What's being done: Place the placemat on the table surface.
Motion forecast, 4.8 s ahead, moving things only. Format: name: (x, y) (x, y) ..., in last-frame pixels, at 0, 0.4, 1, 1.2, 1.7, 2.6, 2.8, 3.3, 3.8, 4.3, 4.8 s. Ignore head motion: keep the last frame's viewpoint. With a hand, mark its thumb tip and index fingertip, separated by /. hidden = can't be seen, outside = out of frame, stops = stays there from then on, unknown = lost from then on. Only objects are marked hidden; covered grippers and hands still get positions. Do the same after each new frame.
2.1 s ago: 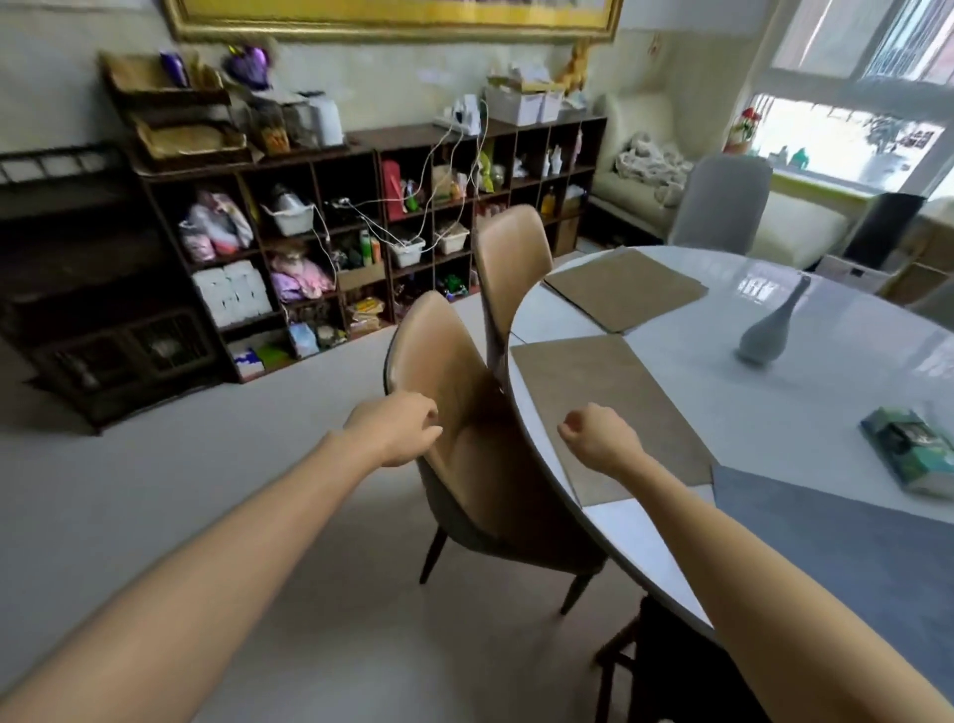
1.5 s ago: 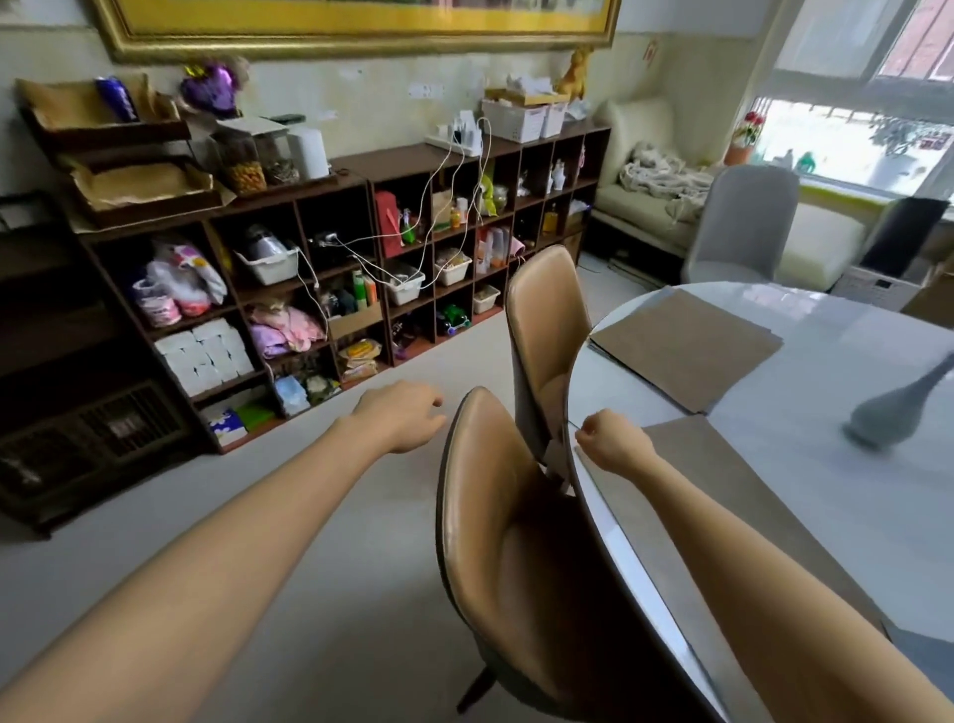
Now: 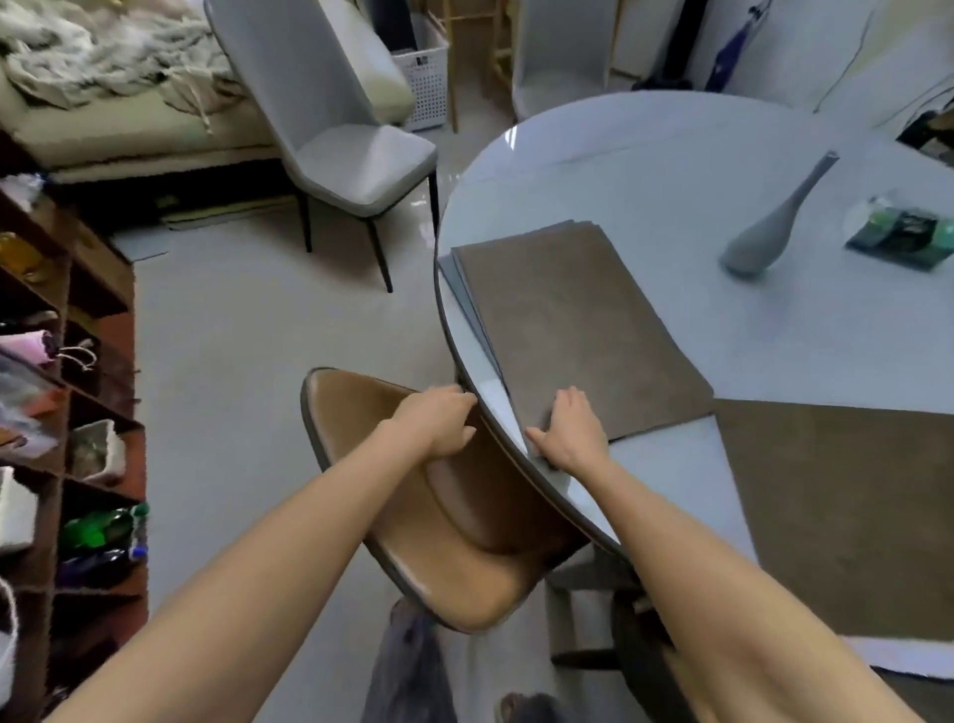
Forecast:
brown placemat: (581, 328) (570, 329) (674, 395) (852, 524) outside outside outside outside outside outside outside
left hand: (474, 422)/(473, 395) (471, 397)/(475, 379) (595, 341)/(591, 339) (788, 429)/(787, 435) unknown
right hand: (527, 426)/(558, 401) (529, 426)/(554, 398) (841, 478)/(827, 442) outside unknown

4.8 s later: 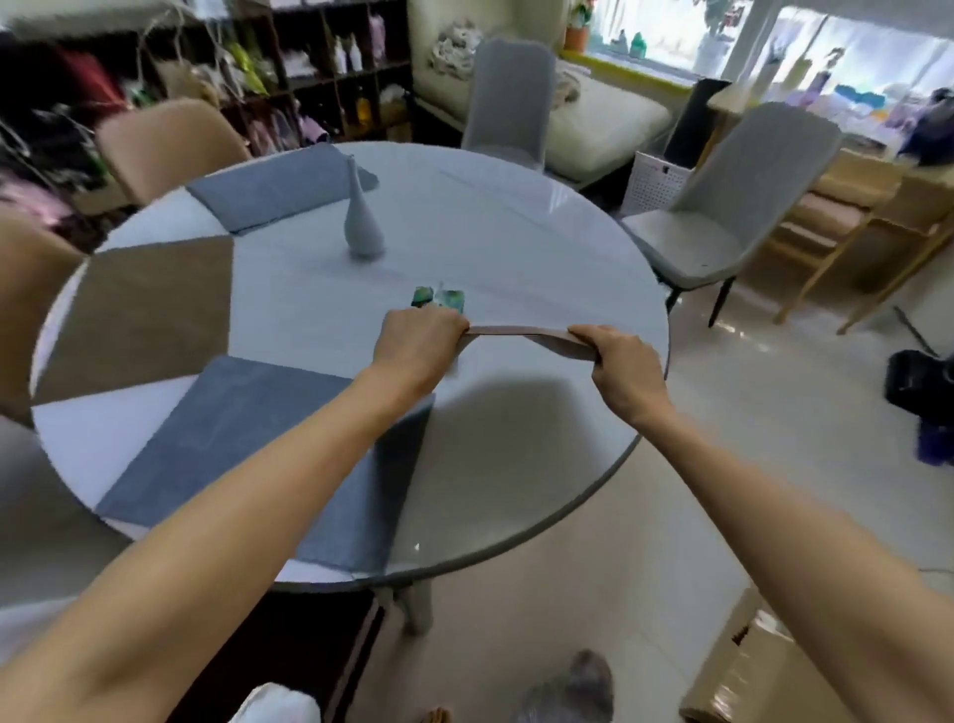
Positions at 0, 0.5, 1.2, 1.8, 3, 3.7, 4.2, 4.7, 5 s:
brown placemat: (519, 334) (503, 347) (532, 327) (550, 362) (554, 365) stops
green tissue pack: (438, 301) (438, 301) (438, 301) (438, 301) (438, 301) (426, 307) (412, 274) stops
left hand: (470, 326)/(461, 328) (508, 377)/(522, 378) (562, 350)/(571, 351) (577, 411)/(565, 381) (555, 356)/(515, 367) (440, 322)/(432, 325) (488, 315)/(459, 314) (631, 420)/(583, 389) (621, 419)/(586, 397)
right hand: (605, 352)/(572, 322) (611, 308)/(570, 300) (627, 300)/(613, 306) (633, 345)/(598, 348) (610, 351)/(595, 345) (451, 287)/(445, 288) (481, 298)/(466, 295) (627, 391)/(591, 368) (649, 376)/(631, 372)

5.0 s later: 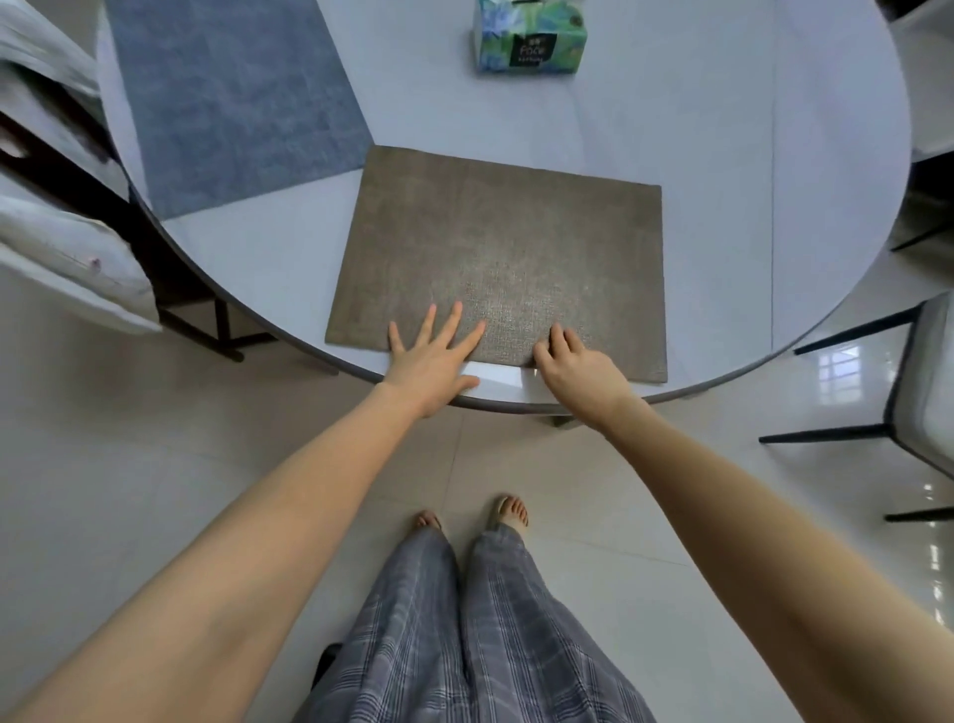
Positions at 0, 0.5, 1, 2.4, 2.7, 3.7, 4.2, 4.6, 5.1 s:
left hand: (478, 374)/(481, 318) (465, 360)/(480, 321) (459, 354)/(480, 321) (520, 226)/(518, 202) (533, 223)/(530, 188) (396, 180)/(368, 147) (388, 193)/(363, 158) (377, 302)/(363, 261) (373, 302)/(361, 262)
right hand: (584, 392)/(574, 366) (584, 406)/(570, 386) (605, 385)/(588, 367) (615, 267)/(639, 246) (564, 207)/(584, 175) (448, 221)/(476, 192) (449, 220)/(476, 190) (450, 221)/(475, 190) (443, 396)/(446, 348)

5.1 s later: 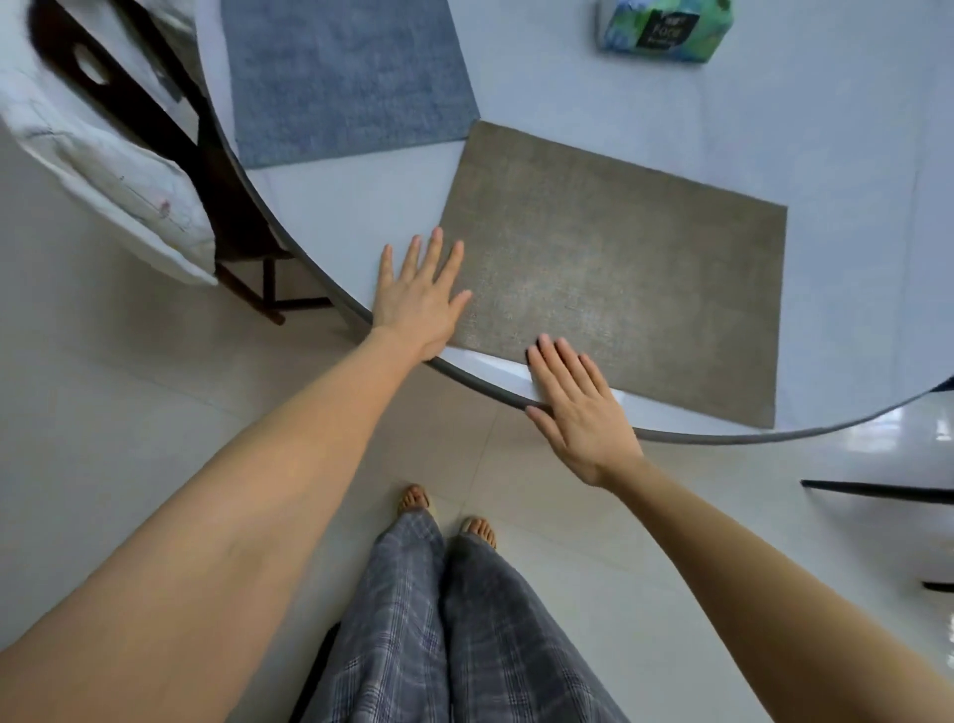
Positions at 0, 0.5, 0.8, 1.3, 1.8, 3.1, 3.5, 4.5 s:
left hand: (464, 288)/(454, 243) (136, 192)/(137, 181) outside outside outside outside outside outside
right hand: (530, 402)/(536, 349) (343, 214)/(362, 215) outside/(7, 37) outside outside outside outside outside

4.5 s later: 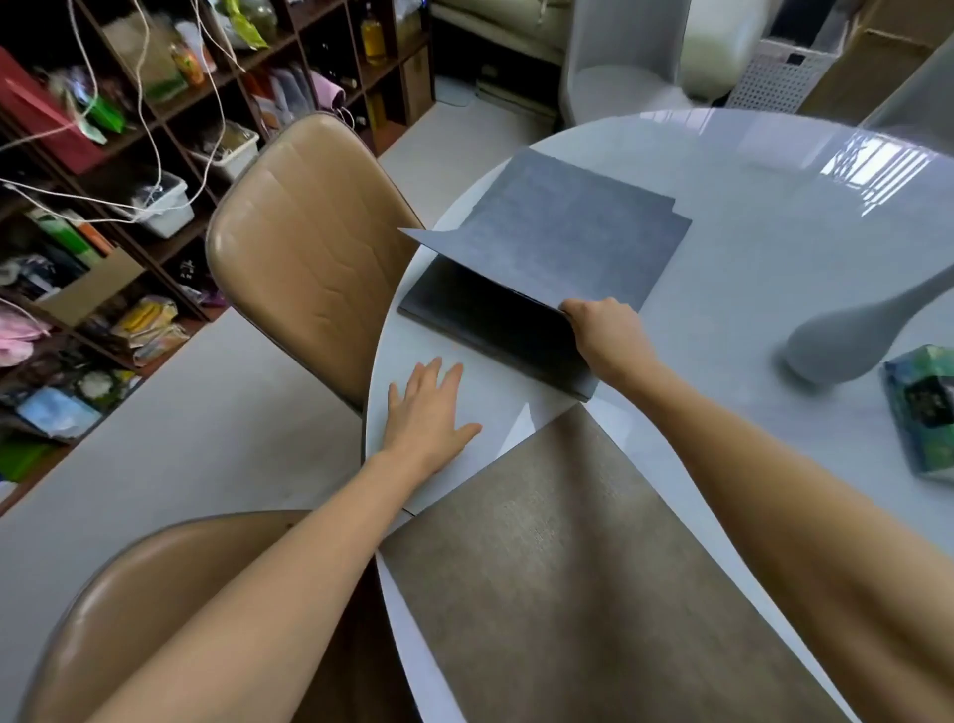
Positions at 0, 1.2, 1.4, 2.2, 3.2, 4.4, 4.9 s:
blue-grey placemat: (555, 239) hidden hidden hidden outside outside outside

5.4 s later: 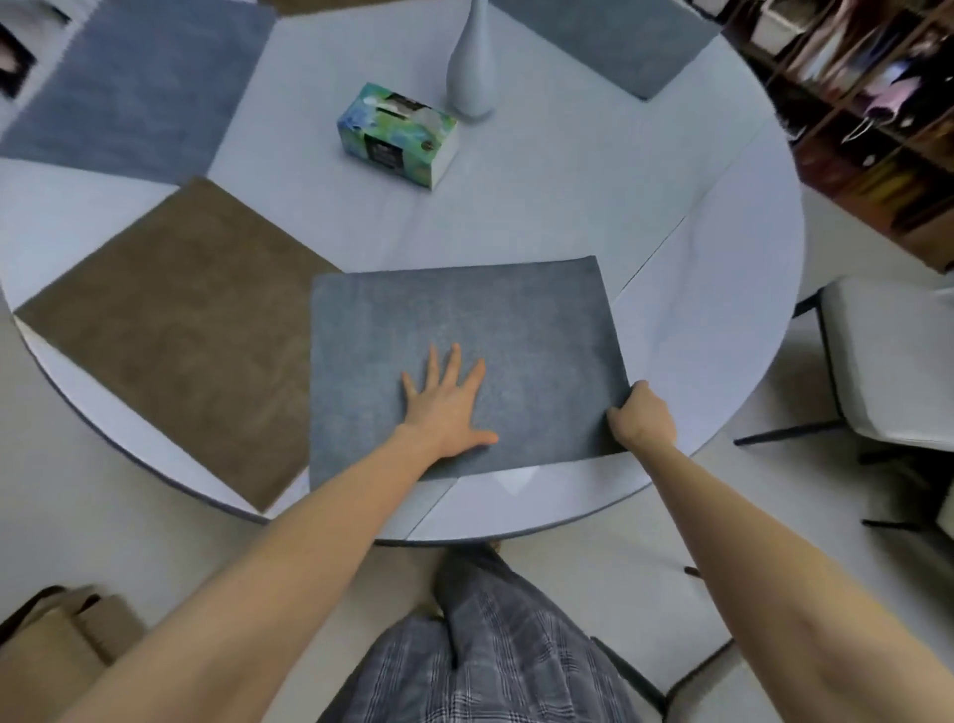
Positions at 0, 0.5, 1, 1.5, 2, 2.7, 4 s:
blue-grey placemat: (465, 365) (479, 378) (548, 371) (562, 373) (572, 373) (575, 373) (583, 381)
left hand: (495, 436)/(478, 355) (532, 474)/(503, 413) (617, 451)/(572, 403) (630, 452)/(584, 404) (638, 448)/(592, 402) (637, 448)/(593, 402) (557, 487)/(511, 455)
right hand: (618, 410)/(632, 405) (646, 418)/(652, 435) (707, 386)/(708, 393) (711, 393)/(709, 388) (720, 390)/(724, 393) (727, 391)/(734, 391) (605, 474)/(601, 405)

